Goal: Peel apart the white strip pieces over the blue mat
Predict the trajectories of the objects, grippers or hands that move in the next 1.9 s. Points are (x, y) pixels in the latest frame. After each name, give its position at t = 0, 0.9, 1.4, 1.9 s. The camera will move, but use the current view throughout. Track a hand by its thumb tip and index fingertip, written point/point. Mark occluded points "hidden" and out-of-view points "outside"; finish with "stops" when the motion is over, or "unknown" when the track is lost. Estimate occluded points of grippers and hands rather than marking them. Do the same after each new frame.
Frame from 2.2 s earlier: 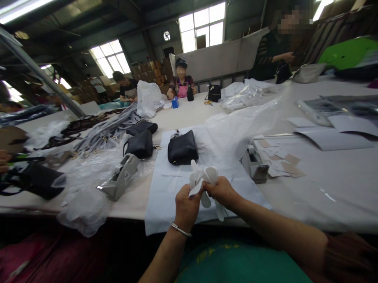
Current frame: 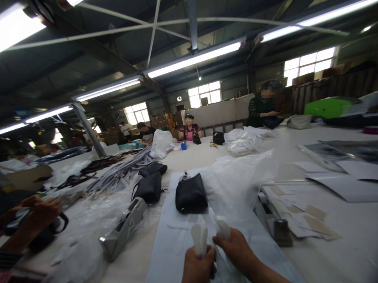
bunch of white strip pieces: (210, 234) (214, 246) stops
left hand: (217, 246)/(214, 259) (212, 253)/(215, 259) (213, 249)/(215, 260) (214, 254)/(216, 263)

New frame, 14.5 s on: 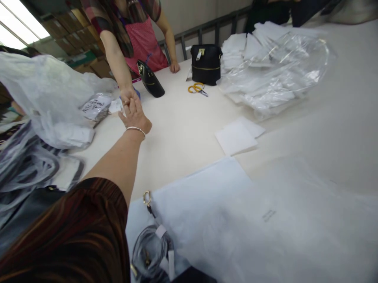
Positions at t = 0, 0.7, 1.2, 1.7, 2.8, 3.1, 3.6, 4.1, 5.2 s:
left hand: (145, 119)/(135, 103) (106, 171)/(107, 153) unknown

